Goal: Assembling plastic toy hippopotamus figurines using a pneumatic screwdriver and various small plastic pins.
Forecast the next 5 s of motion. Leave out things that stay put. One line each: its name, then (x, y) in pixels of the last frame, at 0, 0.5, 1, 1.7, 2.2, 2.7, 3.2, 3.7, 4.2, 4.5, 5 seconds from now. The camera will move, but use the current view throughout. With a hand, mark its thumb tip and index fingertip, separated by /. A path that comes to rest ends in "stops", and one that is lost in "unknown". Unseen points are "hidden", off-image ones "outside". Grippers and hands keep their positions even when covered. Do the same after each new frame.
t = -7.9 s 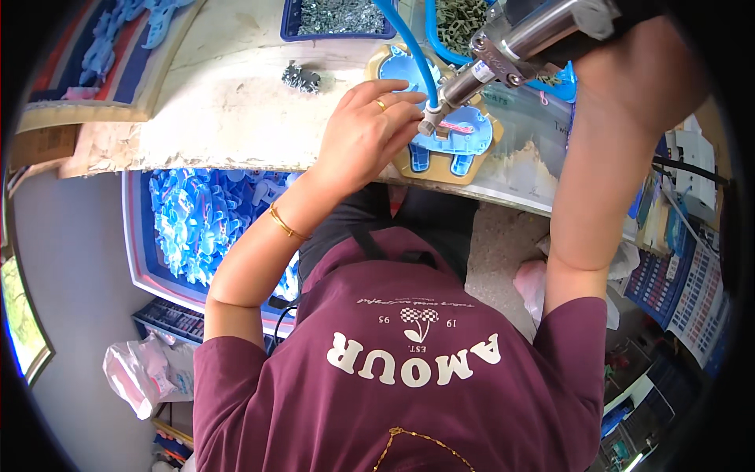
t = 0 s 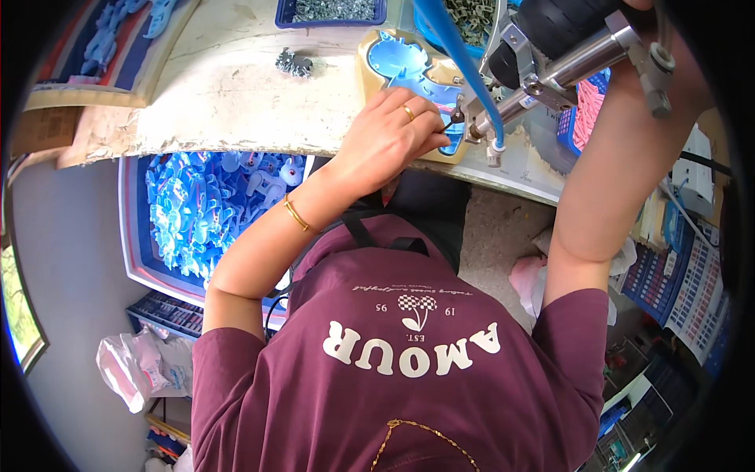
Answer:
black and silver pneumatic screwdriver: hidden hidden (476, 15) (534, 10) outside hidden hidden hidden hidden hidden hidden
blue hippo body shell assembly: (419, 88) (420, 87) (432, 104) (430, 100) (447, 79) (293, 178) hidden hidden hidden hidden hidden
small blue hippo leg piece: hidden hidden hidden hidden hidden hidden (553, 28) (525, 88) (441, 122) (399, 128) (406, 121)
left hand: (443, 141)/(434, 128) (443, 138)/(434, 125) (414, 130)/(401, 80) (416, 131)/(403, 87) (425, 103)/(417, 93) (261, 203)/(249, 186) (301, 196)/(303, 152) (503, 138)/(524, 87) (423, 143)/(457, 121) (391, 154)/(415, 132) (405, 155)/(413, 126)

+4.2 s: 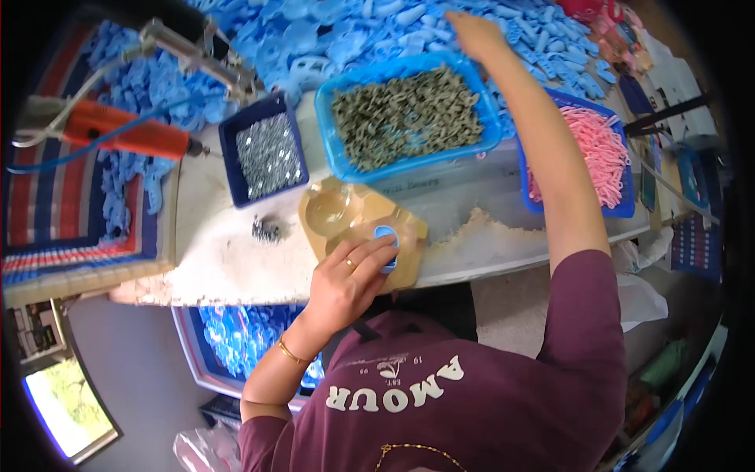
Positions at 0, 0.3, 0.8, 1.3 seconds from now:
small blue hippo leg piece: (386, 245) (357, 260) (363, 247) (372, 252)
left hand: (375, 272)/(391, 247) (357, 286)/(365, 266) (371, 279)/(366, 256) (203, 185)/(191, 174)
right hand: (455, 30)/(447, 15) (478, 14)/(472, 1) (401, 234)/(405, 218) (404, 229)/(400, 212)

